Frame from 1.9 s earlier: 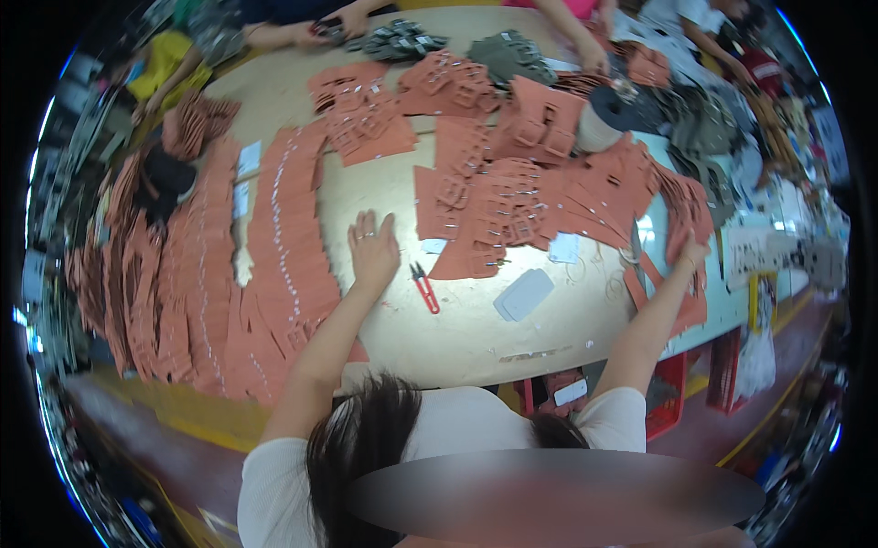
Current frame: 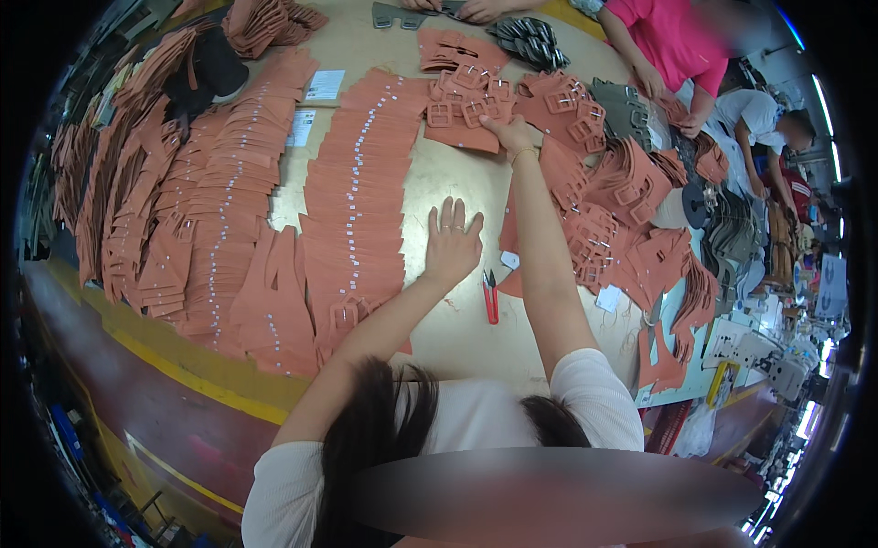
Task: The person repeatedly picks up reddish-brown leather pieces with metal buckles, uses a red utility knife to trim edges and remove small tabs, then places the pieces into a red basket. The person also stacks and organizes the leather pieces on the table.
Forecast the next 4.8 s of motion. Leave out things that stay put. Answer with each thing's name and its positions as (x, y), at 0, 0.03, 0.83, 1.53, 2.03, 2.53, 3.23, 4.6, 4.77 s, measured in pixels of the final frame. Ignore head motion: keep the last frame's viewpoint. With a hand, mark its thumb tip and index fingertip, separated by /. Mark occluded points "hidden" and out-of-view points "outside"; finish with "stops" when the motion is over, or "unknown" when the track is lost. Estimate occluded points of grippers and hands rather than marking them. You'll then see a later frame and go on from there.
stack of reddish-brown buckled leather pieces: (466, 110) (467, 110) (456, 203) (451, 200) (451, 202) (462, 177) (456, 175) (465, 167) (465, 167)
left hand: (475, 238)/(478, 214) (475, 237)/(478, 214) (467, 285)/(462, 265) (470, 319)/(474, 275) (468, 311)/(473, 275) (454, 187)/(455, 134) (432, 217)/(441, 218) (480, 268)/(480, 246) (481, 271)/(482, 251)
right hand: (480, 120)/(492, 119) (478, 122)/(489, 120) (465, 228)/(489, 194) (465, 227)/(491, 203) (469, 214)/(482, 196) (487, 153)/(493, 138) (458, 174)/(448, 142) (546, 108)/(570, 84) (550, 111)/(570, 92)

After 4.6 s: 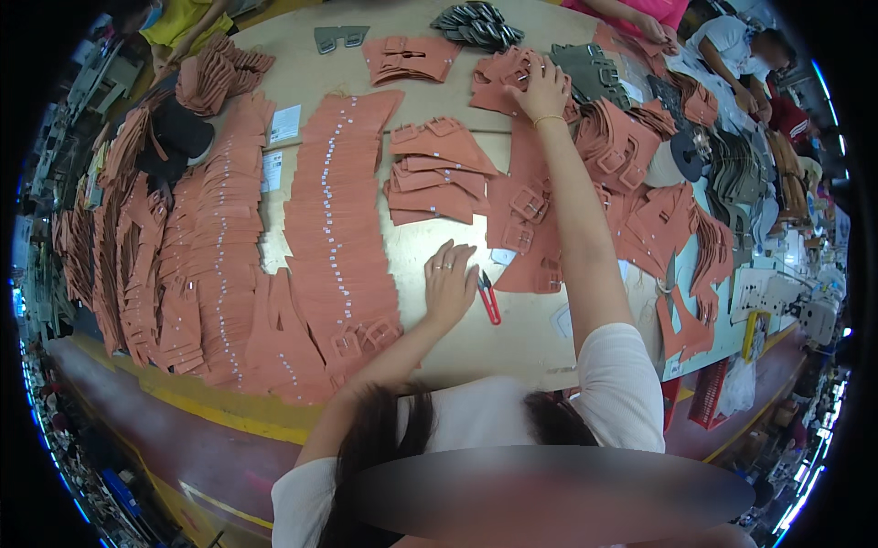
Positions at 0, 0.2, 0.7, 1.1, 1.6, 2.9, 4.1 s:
left hand: (475, 269)/(470, 247) (476, 272)/(473, 252) (479, 277)/(480, 266) stops
right hand: (509, 89)/(526, 58) (514, 91)/(530, 66) (549, 74)/(544, 58) (533, 76)/(523, 45) (525, 108)/(515, 62) (515, 115)/(501, 63) (514, 106)/(496, 64)

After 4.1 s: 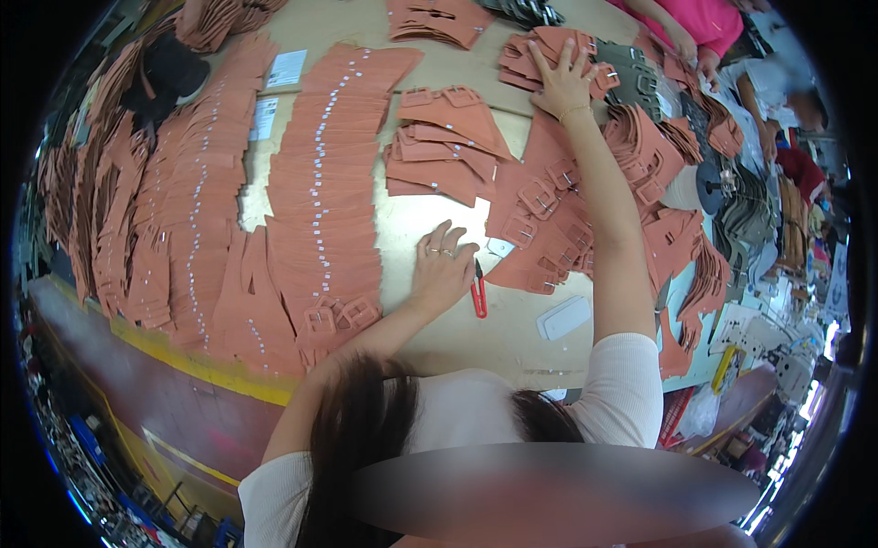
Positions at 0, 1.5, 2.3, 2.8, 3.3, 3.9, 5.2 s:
stack of reddish-brown buckled leather pieces: (551, 63) (598, 39) (448, 316) (445, 317) (450, 317) (449, 327) (446, 309)
left hand: (469, 262)/(473, 249) (476, 258)/(478, 244) (393, 284)/(430, 287) (413, 294)/(426, 286) (421, 301)/(417, 277) (424, 251)/(424, 249) (455, 224)/(455, 234)
right hand: (539, 89)/(530, 43) (637, 71)/(640, 28) (458, 359)/(428, 318) (440, 324)/(443, 271) (521, 314)/(526, 303) (526, 363)/(528, 352) (479, 273)/(475, 242)

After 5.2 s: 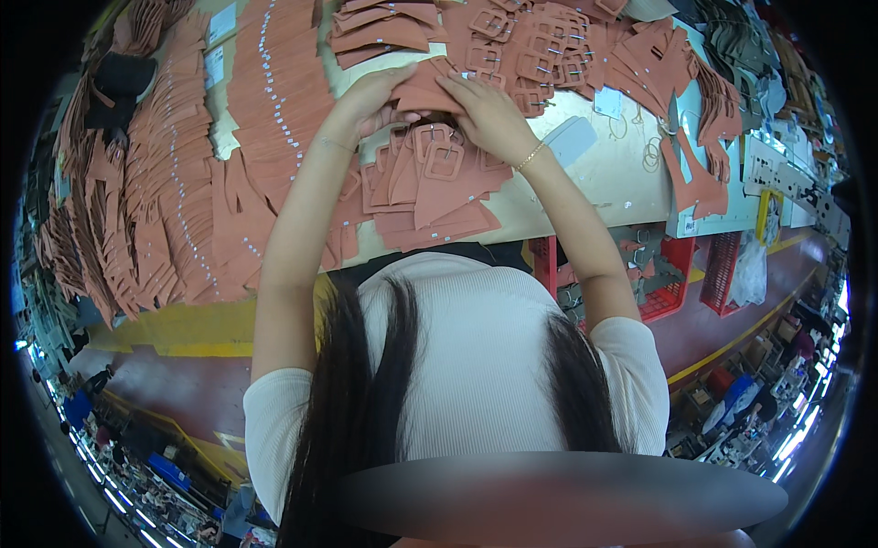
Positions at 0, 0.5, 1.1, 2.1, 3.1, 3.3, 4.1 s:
stack of reddish-brown buckled leather pieces: (432, 158) (441, 177) (440, 160) (430, 166) (435, 158) stops
left hand: (412, 69)/(419, 82) (443, 181)/(410, 152) (418, 112)/(400, 101) (396, 105)/(413, 107) (388, 111)/(397, 114) (376, 98)/(392, 111) (340, 145)/(332, 129)
right hand: (455, 111)/(439, 80) (543, 69)/(537, 42) (498, 85)/(460, 55) (463, 122)/(444, 92) (456, 144)/(457, 84) (503, 100)/(505, 68) (522, 128)/(521, 113)

